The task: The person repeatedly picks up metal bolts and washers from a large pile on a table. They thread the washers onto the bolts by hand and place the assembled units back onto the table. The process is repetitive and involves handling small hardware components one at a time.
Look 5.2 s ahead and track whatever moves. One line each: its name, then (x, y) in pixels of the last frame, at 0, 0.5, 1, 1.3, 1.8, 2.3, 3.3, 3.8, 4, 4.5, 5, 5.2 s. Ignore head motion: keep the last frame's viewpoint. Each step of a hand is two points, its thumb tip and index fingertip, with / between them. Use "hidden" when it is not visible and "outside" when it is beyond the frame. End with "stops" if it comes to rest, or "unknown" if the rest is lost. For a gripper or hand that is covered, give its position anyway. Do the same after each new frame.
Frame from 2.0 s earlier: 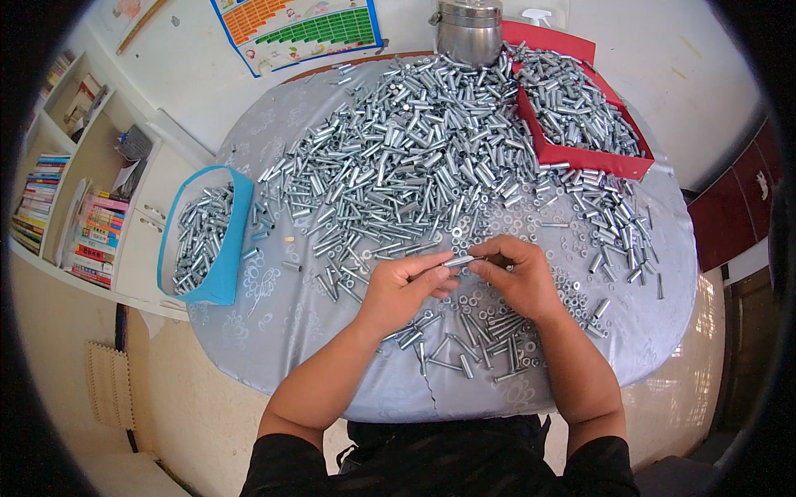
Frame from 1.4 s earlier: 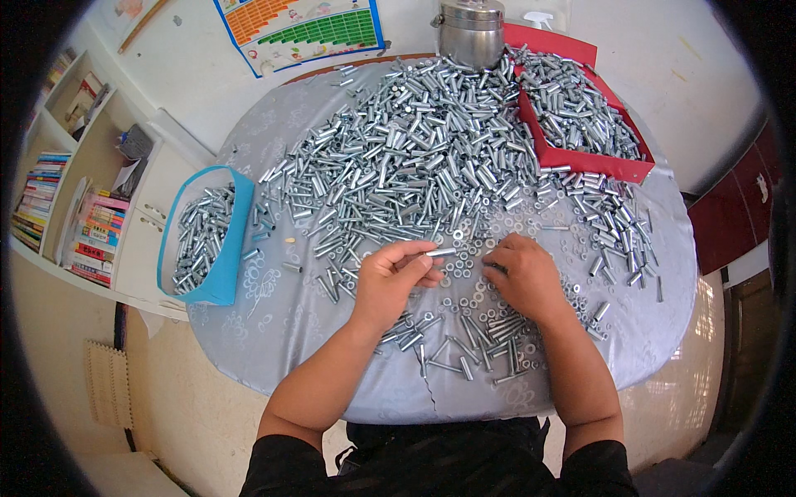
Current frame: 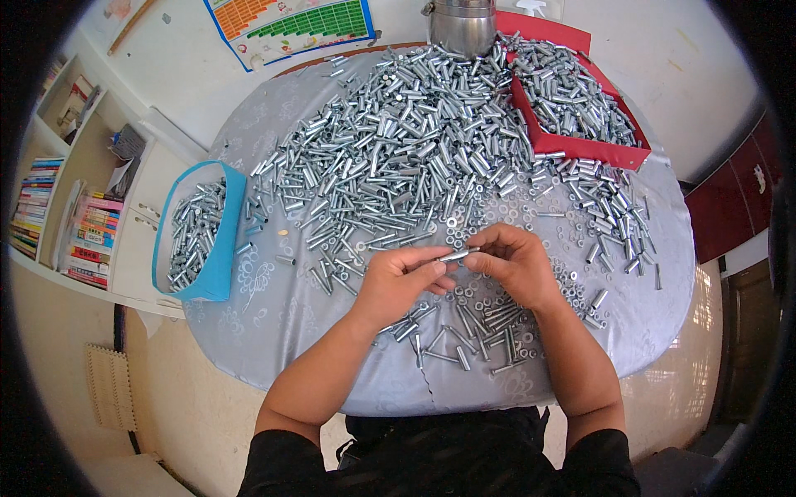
silver bolt with sleeve: (454, 256) (431, 236) (441, 244) (444, 246) (440, 244) (439, 244) (445, 249) stops
left hand: (439, 264)/(447, 248) (418, 247)/(423, 229) (427, 253)/(435, 238) (429, 255)/(437, 241) (426, 252)/(434, 238) (426, 252)/(434, 237) (428, 255)/(437, 241) stops
right hand: (471, 258)/(472, 244) (469, 257)/(463, 249) (476, 236)/(475, 234) (472, 244)/(470, 236) (495, 247)/(494, 235) (491, 272)/(491, 259) (484, 251)/(484, 237) (476, 255)/(474, 253) (478, 247)/(477, 254) (477, 249)/(479, 255) (478, 253)/(478, 245) (480, 256)/(480, 250)

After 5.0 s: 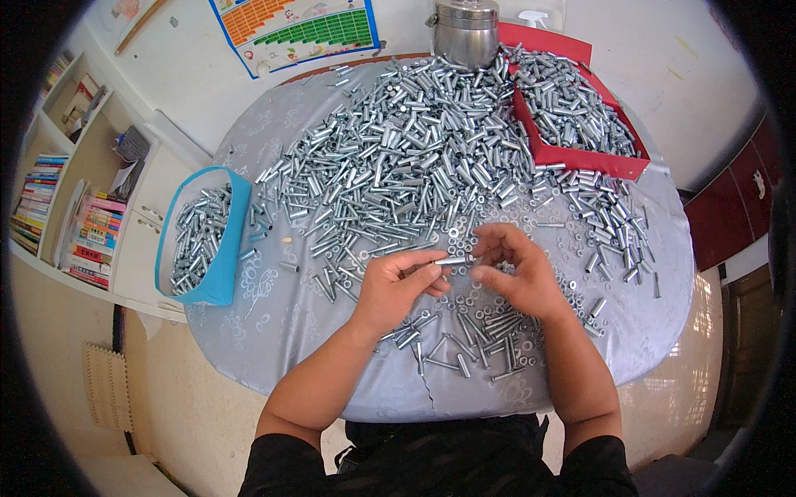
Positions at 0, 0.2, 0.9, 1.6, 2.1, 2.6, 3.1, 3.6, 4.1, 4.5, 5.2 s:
silver bolt: hidden hidden hidden hidden hidden hidden (421, 253) (432, 254) (439, 255) (446, 259) (444, 261)
silver metal sleeve: hidden hidden hidden hidden hidden hidden hidden hidden (485, 231) (465, 249) (445, 261)
left hand: (436, 268)/(444, 254) (435, 268)/(443, 254) (438, 271)/(445, 255) (405, 247)/(412, 235) (396, 242)/(405, 235) (417, 262)/(415, 244) (418, 263)/(415, 251) (430, 261)/(426, 254) (431, 265)/(435, 254) stops
right hand: (480, 262)/(479, 254) (482, 265)/(481, 260) (473, 268)/(470, 261) (562, 199)/(547, 176) (547, 209)/(531, 209) (541, 209)/(527, 213) (541, 208)/(533, 205) (511, 228)/(507, 212) (502, 227)/(499, 218) (483, 249)/(481, 238) (474, 261)/(475, 249)

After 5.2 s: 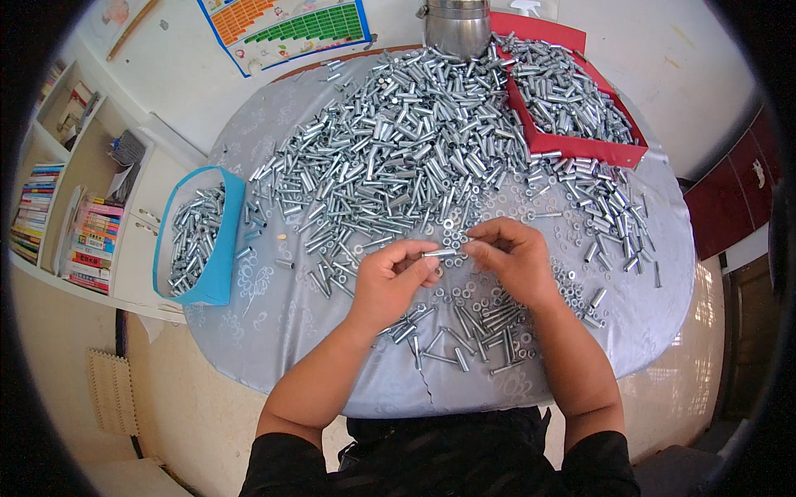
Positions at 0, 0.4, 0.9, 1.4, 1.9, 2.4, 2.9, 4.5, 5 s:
right hand: (470, 253)/(471, 241) (485, 275)/(482, 264) (483, 273)/(483, 264) (482, 271)/(479, 261) (467, 261)/(469, 252) (483, 271)/(481, 258) (489, 268)/(486, 259) (514, 238)/(514, 229) (492, 255)/(497, 246)

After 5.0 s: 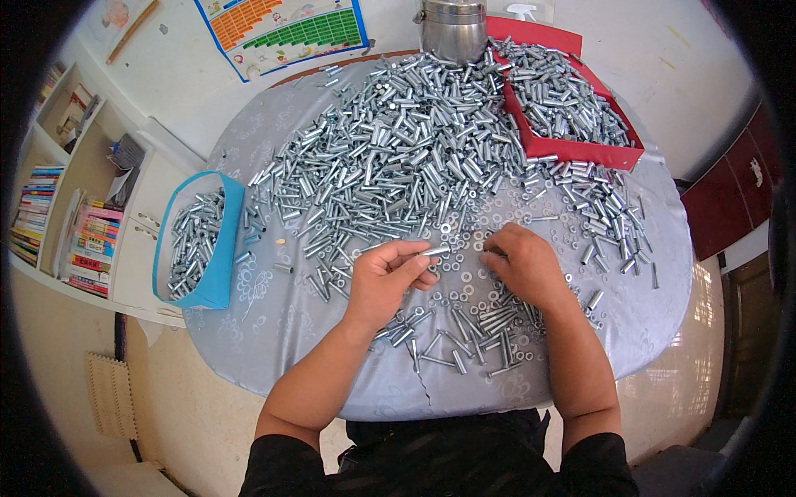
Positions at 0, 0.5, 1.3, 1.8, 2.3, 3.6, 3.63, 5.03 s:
right hand: (489, 258)/(494, 249) (469, 258)/(469, 243) (466, 261)/(464, 250) (466, 263)/(465, 259) (466, 270)/(467, 259) (465, 267)/(466, 256) (465, 268)/(466, 256) (557, 195)/(543, 166)

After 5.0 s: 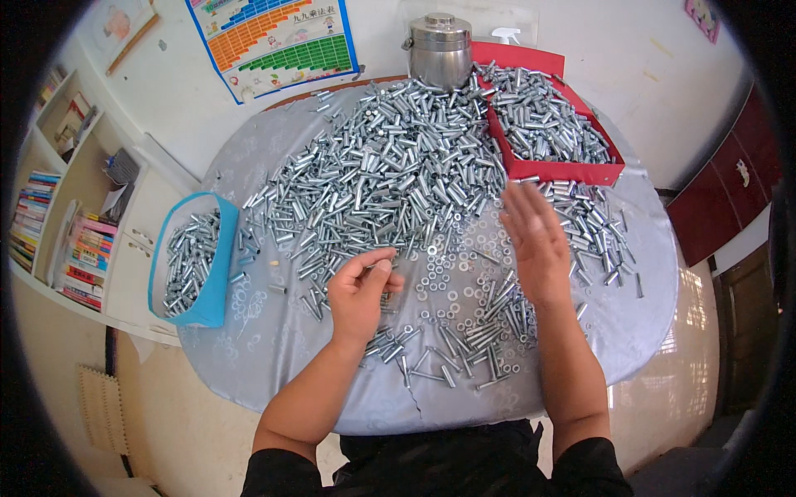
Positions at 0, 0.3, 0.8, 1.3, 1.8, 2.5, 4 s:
silver bolt with sleeve: hidden hidden hidden hidden hidden (397, 268) (417, 269)
left hand: (384, 264)/(391, 253) (384, 265)/(387, 255) (388, 282)/(390, 270) (396, 278)/(390, 267) (392, 270)/(395, 258) (386, 273)/(390, 263) (405, 279)/(409, 265)
right hand: (536, 215)/(524, 188) (517, 224)/(501, 222) (507, 227)/(500, 230) unknown

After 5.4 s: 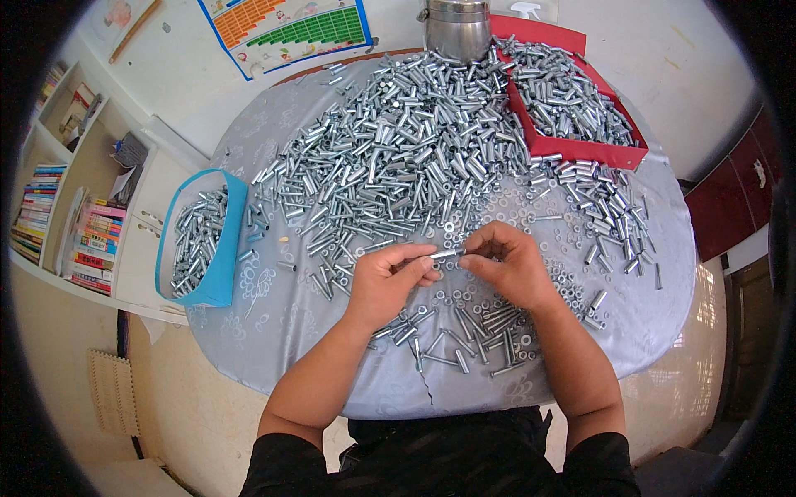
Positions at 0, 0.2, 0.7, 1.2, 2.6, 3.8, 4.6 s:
right hand: (465, 262)/(467, 252) (465, 265)/(465, 250) (501, 243)/(501, 236) (496, 253)/(496, 244) (468, 275)/(462, 260) (467, 255)/(467, 251) (471, 251)/(476, 263)

